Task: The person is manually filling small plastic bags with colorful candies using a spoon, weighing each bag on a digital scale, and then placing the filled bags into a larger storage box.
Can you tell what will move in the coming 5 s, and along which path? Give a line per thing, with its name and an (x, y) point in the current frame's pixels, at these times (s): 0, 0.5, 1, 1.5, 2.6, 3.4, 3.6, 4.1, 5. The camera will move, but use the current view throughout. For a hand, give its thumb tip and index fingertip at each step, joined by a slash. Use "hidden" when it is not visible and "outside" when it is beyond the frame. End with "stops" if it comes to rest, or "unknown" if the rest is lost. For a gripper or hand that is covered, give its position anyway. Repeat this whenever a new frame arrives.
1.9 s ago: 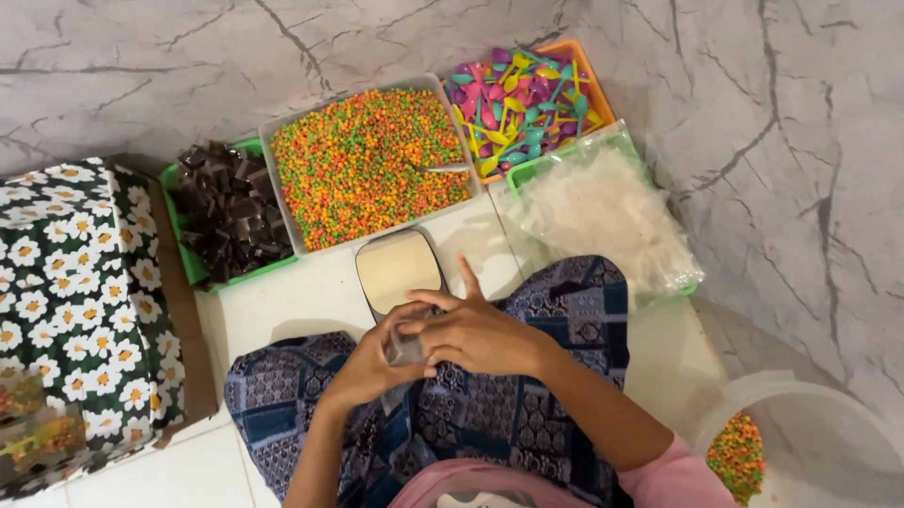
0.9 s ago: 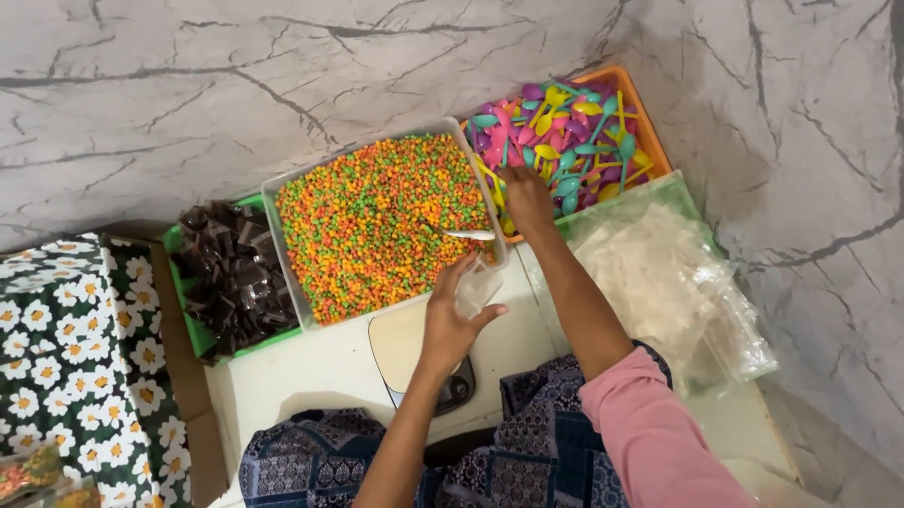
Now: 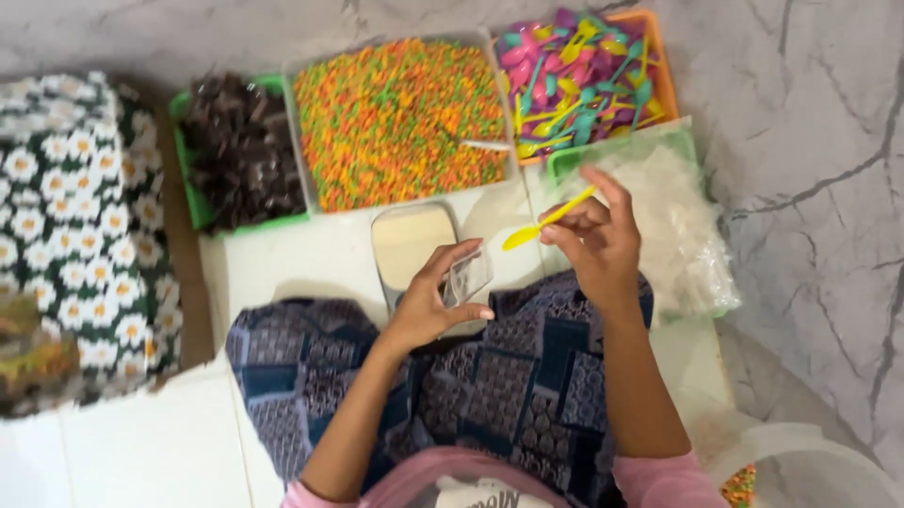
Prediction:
small clear plastic zip bag: (468, 278) (401, 395) (368, 323) (362, 274) (392, 156) (376, 166) (388, 143) (371, 140) (373, 148)
small yellow plastic spoon: (548, 219) (391, 393) (364, 319) (357, 272) (388, 152) (372, 168) (373, 159) (374, 138) (372, 147)
metal spoon: (475, 143) (475, 143) (475, 143) (469, 139) (416, 118) (471, 124) (459, 104) (461, 99) (456, 106)
left hand: (496, 318)/(480, 241) (423, 419)/(407, 350) (398, 340)/(367, 296) (393, 283)/(355, 247) (418, 169)/(377, 128) (406, 182)/(363, 140) (415, 168)/(369, 122) (405, 151)/(365, 111) (403, 167)/(359, 119)
right hand: (544, 230)/(588, 167) (393, 388)/(400, 392) (478, 245)/(473, 227) (486, 132)/(484, 126) (436, 101)/(427, 77) (507, 109)/(506, 100) (504, 81)/(505, 68) (493, 92)/(488, 73) (498, 82)/(501, 70)

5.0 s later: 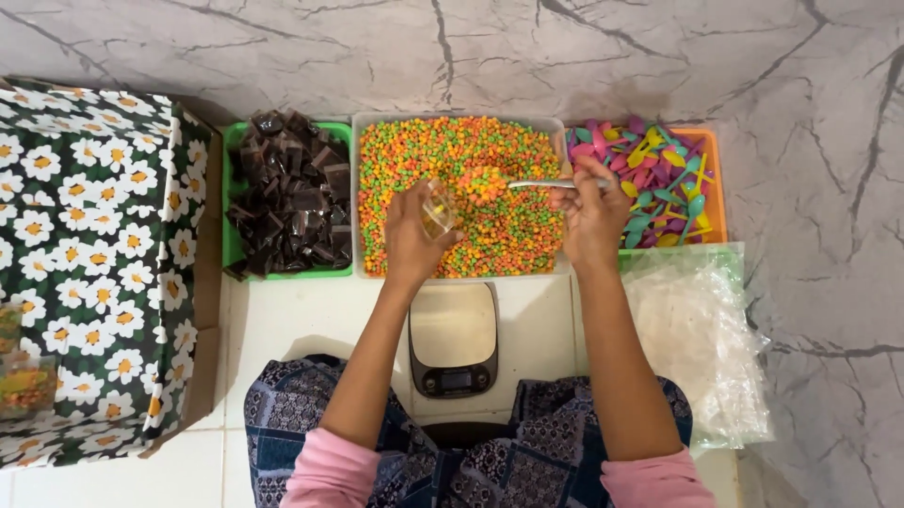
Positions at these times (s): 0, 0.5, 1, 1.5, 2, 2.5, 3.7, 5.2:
small clear plastic zip bag: (436, 212) (431, 201) (401, 218) (433, 205) (428, 193) (403, 235) (471, 331) (452, 324)
small yellow plastic spoon: (436, 210) (436, 203) (436, 206) (436, 210) (422, 225) (406, 241) (468, 335) (455, 324)
metal spoon: (528, 183) (528, 193) (540, 221) (526, 183) (553, 192) (539, 230) (541, 219) (541, 219)
left hand: (464, 236)/(428, 180) (467, 214)/(424, 164) (432, 221)/(406, 172) (454, 227)/(425, 173) (460, 205)/(419, 167) (397, 223)/(391, 202) (388, 405)/(384, 403) (376, 384)/(377, 372)
right hand: (580, 173)/(582, 160) (562, 199)/(565, 176) (567, 215)/(567, 205) (579, 170)/(583, 155) (581, 195)/(581, 175) (561, 225)/(606, 199) (508, 339)/(513, 326) (498, 320)/(512, 305)

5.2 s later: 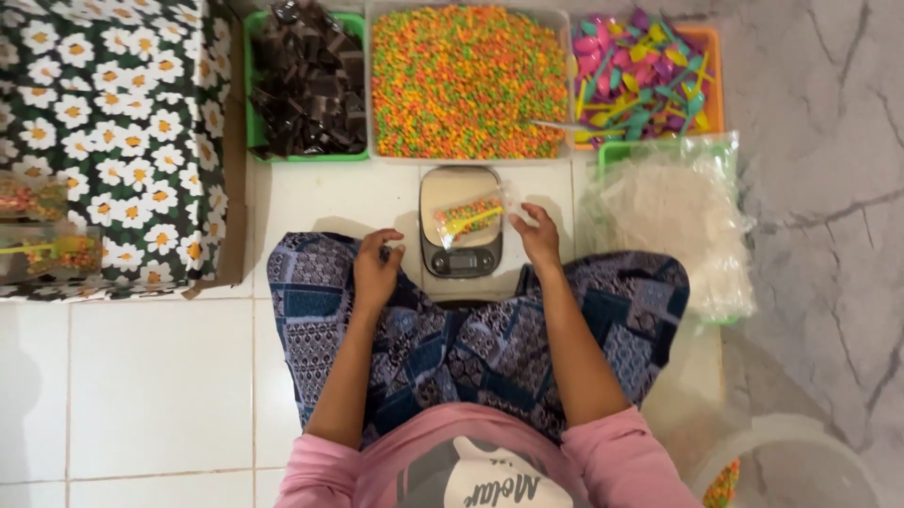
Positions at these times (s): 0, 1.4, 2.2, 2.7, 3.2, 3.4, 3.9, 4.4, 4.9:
small clear plastic zip bag: (468, 219) (320, 101) (381, 182) (416, 301) (406, 342) (409, 346) (417, 348) (420, 351) (444, 359)
small yellow plastic spoon: (470, 219) (326, 93) (366, 201) (408, 311) (407, 355) (412, 361) (416, 363) (422, 348) (440, 372)
dark chocolate sachet: hidden hidden (353, 152) (435, 296) (416, 341) (418, 352) (421, 352) (423, 354) (456, 372)
left hand: (401, 248)/(401, 238) (251, 82)/(248, 80) (346, 145)/(349, 139) (400, 301)/(402, 255) (381, 345)/(404, 307) (388, 346)/(413, 314) (393, 345)/(421, 316) (438, 374)/(428, 320) (452, 371)/(443, 345)
right hand: (511, 212)/(524, 202) (331, 95)/(323, 87) (404, 183)/(405, 174) (443, 299)/(456, 293) (447, 348)/(434, 327) (442, 355)/(431, 336) (448, 357)/(435, 348) (457, 368)/(431, 363) (464, 356)/(475, 318)

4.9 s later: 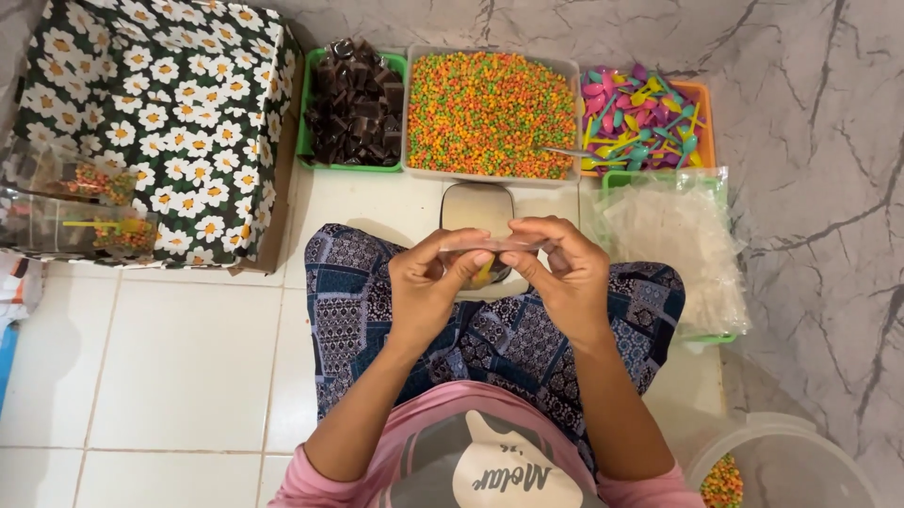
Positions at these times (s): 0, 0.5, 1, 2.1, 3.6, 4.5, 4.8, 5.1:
small clear plastic zip bag: (487, 261) (488, 268) (485, 273) (271, 215) (125, 204) stops
small yellow plastic spoon: (483, 272) (487, 273) (486, 286) (268, 215) (127, 201) stops
dark chocolate sachet: (497, 264) (498, 268) (492, 271) (231, 186) hidden hidden hidden hidden
left hand: (495, 260)/(490, 238) (491, 258)/(484, 240) (487, 262)/(475, 252) (210, 224)/(208, 216) (265, 188)/(241, 169) (440, 270)/(440, 261) (444, 269)/(445, 260) (455, 263)/(454, 255)
right hand: (503, 256)/(513, 223) (499, 260)/(520, 212) (489, 262)/(512, 223) (551, 253)/(548, 240) (545, 259)/(543, 249) (616, 237)/(629, 211) (612, 247)/(625, 199) (686, 212)/(693, 201)

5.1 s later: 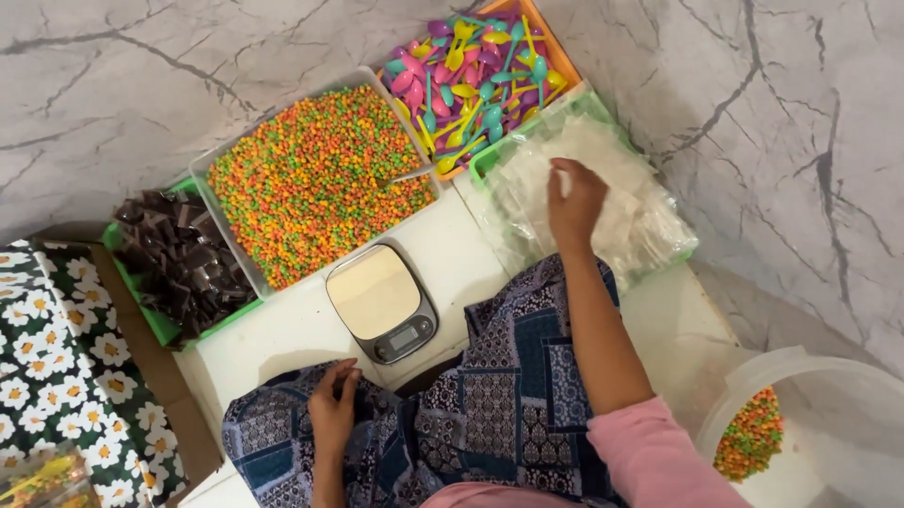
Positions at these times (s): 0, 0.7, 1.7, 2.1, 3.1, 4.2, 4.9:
small clear plastic zip bag: (554, 181) (387, 419) (318, 495) (329, 455) (377, 249) (377, 261) (302, 342)
small yellow plastic spoon: hidden hidden hidden hidden (434, 154) (364, 245) (306, 342)
left hand: (357, 376)/(354, 362) (350, 414)/(344, 342) outside/(297, 452) outside/(299, 415) (404, 257)/(374, 228) (408, 280)/(372, 223) (332, 346)/(293, 312)
right hand: (554, 176)/(553, 162) (424, 410)/(429, 426) outside (354, 464)/(362, 469) (439, 153)/(437, 136) (375, 234)/(369, 233) (421, 190)/(428, 171)

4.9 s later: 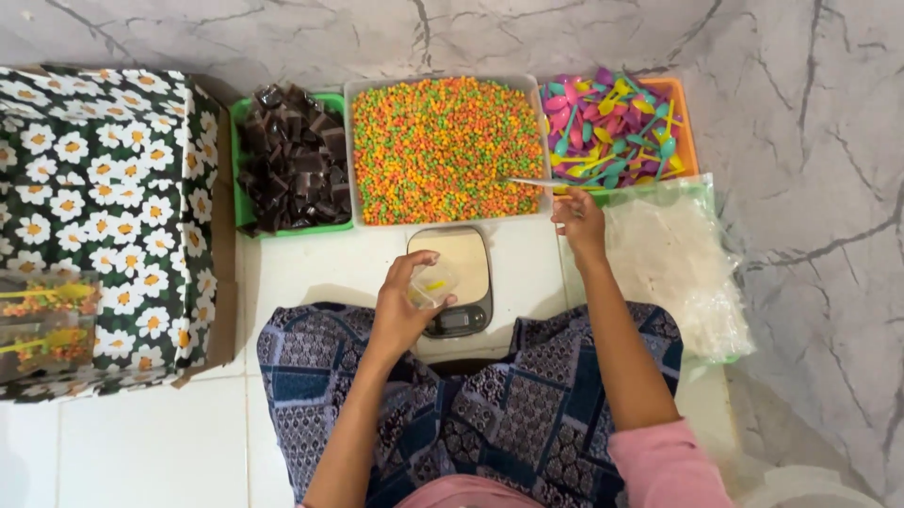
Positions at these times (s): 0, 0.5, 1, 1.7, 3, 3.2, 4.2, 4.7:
metal spoon: (534, 182) (513, 171) (516, 123) (537, 149) (536, 159) (516, 171) (547, 152) (517, 162)
small clear plastic zip bag: (431, 285) (407, 239) (431, 159) (421, 161) (399, 153) (405, 153) (417, 161) (414, 162)
small yellow plastic spoon: (435, 286) (412, 243) (429, 160) (425, 167) (406, 180) (410, 158) (425, 175) (418, 171)
left hand: (456, 301)/(436, 255) (440, 256)/(404, 209) (457, 179)/(421, 130) (446, 176)/(415, 136) (409, 134)/(388, 109) (436, 167)/(403, 124) (420, 132)/(409, 99) (442, 177)/(414, 134)
right hand: (557, 203)/(568, 190) (526, 161)/(521, 157) (553, 104)/(554, 96) (549, 138)/(546, 129) (550, 146)/(548, 136) (536, 159)/(537, 153) (572, 148)/(570, 135) (553, 155)/(555, 147)

